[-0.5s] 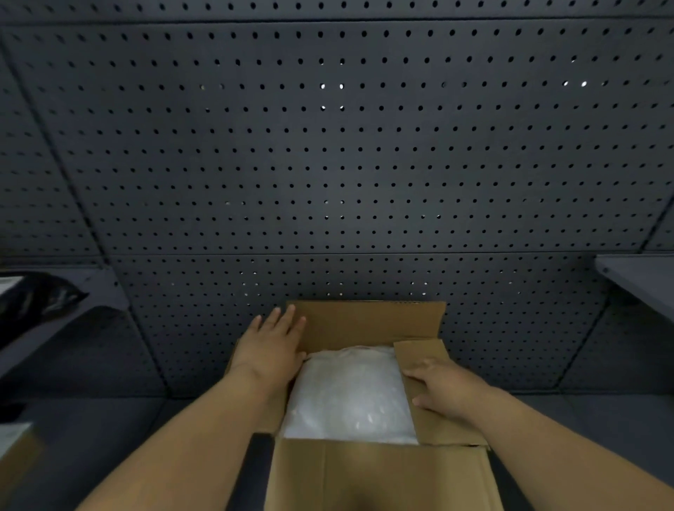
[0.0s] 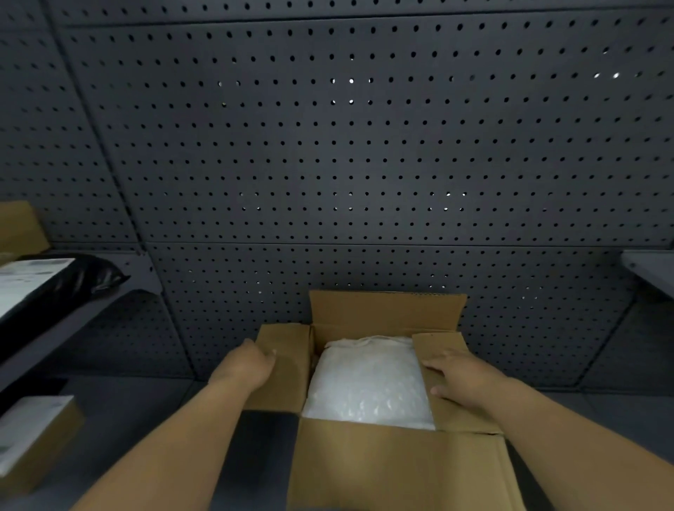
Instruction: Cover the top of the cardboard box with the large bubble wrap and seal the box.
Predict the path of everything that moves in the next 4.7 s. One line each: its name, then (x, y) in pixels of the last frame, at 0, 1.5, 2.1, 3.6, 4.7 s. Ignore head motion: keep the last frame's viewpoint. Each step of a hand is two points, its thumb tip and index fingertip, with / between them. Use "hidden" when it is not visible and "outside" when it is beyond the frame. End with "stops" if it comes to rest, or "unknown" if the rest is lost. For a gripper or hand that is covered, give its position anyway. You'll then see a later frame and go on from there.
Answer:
brown cardboard box: (385, 406) (393, 398) (397, 412) (395, 405) (392, 401)
left hand: (274, 346)/(248, 341) (344, 364)/(355, 353) (340, 353)/(350, 335) (364, 339)/(340, 350) (361, 365)/(354, 339)
right hand: (426, 386)/(417, 354) (431, 340)/(445, 277) (450, 357)/(434, 327) (422, 398)/(395, 353) (410, 365)/(410, 338)

